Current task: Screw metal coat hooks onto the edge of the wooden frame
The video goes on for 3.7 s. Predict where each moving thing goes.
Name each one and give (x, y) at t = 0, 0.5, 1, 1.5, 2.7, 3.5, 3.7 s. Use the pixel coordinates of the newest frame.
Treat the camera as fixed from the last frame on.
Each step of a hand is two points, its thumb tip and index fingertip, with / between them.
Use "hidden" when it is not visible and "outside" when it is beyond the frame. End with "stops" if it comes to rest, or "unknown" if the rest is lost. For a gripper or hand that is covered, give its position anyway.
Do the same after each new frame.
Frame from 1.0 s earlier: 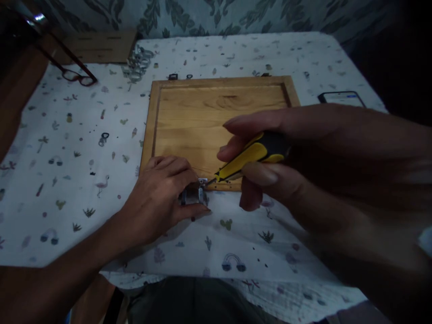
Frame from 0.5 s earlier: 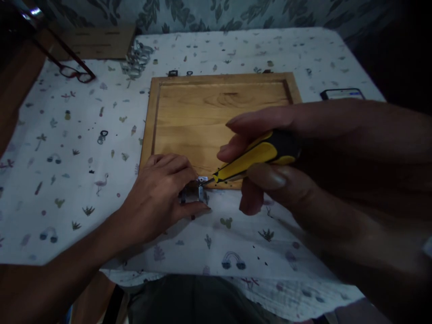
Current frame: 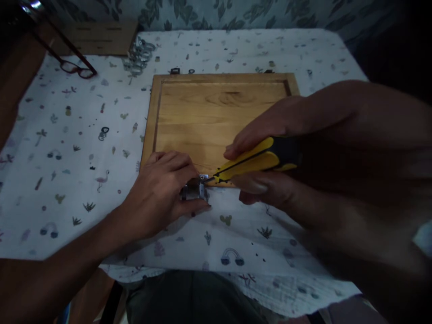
left hand: (209, 198)/(196, 184) (210, 200)/(197, 184) (206, 200)/(197, 182) (208, 199)/(198, 183) (207, 200)/(210, 171) (211, 203)/(198, 181) (209, 202)/(197, 182)

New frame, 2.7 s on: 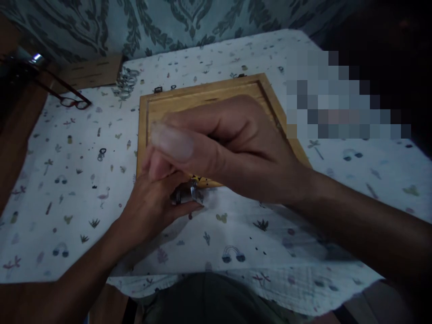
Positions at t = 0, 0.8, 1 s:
left hand: (200, 202)/(199, 175) (204, 205)/(191, 185) (203, 204)/(190, 186)

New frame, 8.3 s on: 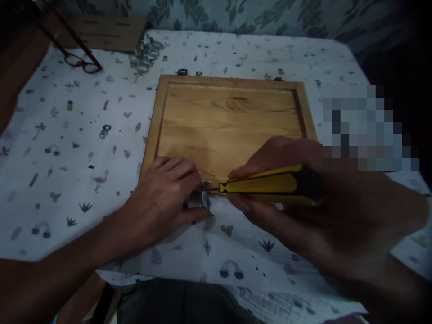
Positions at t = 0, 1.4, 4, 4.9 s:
yellow and black screwdriver: (267, 185) (294, 174) hidden (241, 186)

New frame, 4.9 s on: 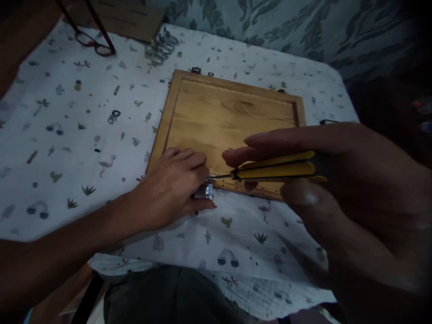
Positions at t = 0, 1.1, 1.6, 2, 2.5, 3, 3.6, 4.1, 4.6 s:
yellow and black screwdriver: (271, 169) (296, 179) (282, 184) (286, 184) (282, 170) (288, 169) (295, 167) (288, 172) (292, 176)
right hand: (270, 180)/(250, 142) (272, 188)/(264, 170) (246, 197)/(253, 175) (281, 195)/(269, 164) (263, 188)/(273, 148) unknown

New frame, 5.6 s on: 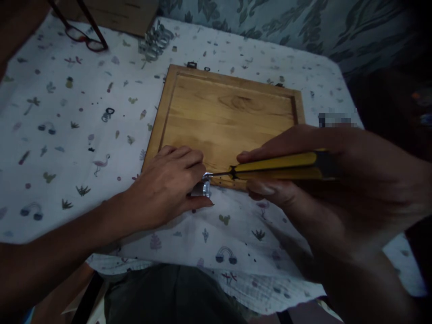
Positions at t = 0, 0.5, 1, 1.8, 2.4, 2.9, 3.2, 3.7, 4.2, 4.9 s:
yellow and black screwdriver: (277, 167) (280, 169) (319, 169) (280, 182) (282, 179) (283, 174) (283, 171) hidden (270, 176) hidden
right hand: (240, 181)/(249, 160) (243, 181)/(245, 153) (274, 175)/(271, 155) (237, 187)/(250, 175) (265, 207)/(245, 170) unknown

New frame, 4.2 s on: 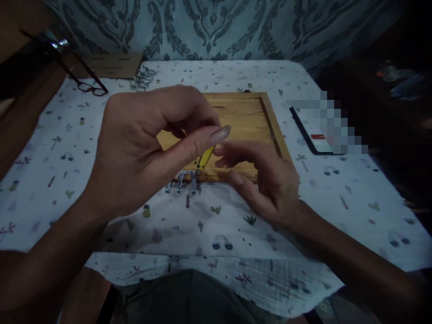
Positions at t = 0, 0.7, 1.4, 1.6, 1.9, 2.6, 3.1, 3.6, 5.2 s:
yellow and black screwdriver: (206, 155) (205, 154) (200, 159) hidden hidden hidden (200, 138) (221, 141) (205, 160)
left hand: (225, 126)/(215, 140) (222, 125)/(214, 137) (220, 106)/(214, 136) unknown
right hand: (224, 178)/(219, 146) (213, 184)/(198, 176) (200, 189)/(199, 177) (202, 188)/(200, 178) (196, 193)/(200, 178) (196, 190)/(198, 176) (196, 190)/(199, 179) (194, 191)/(197, 177) (192, 190)/(196, 176)

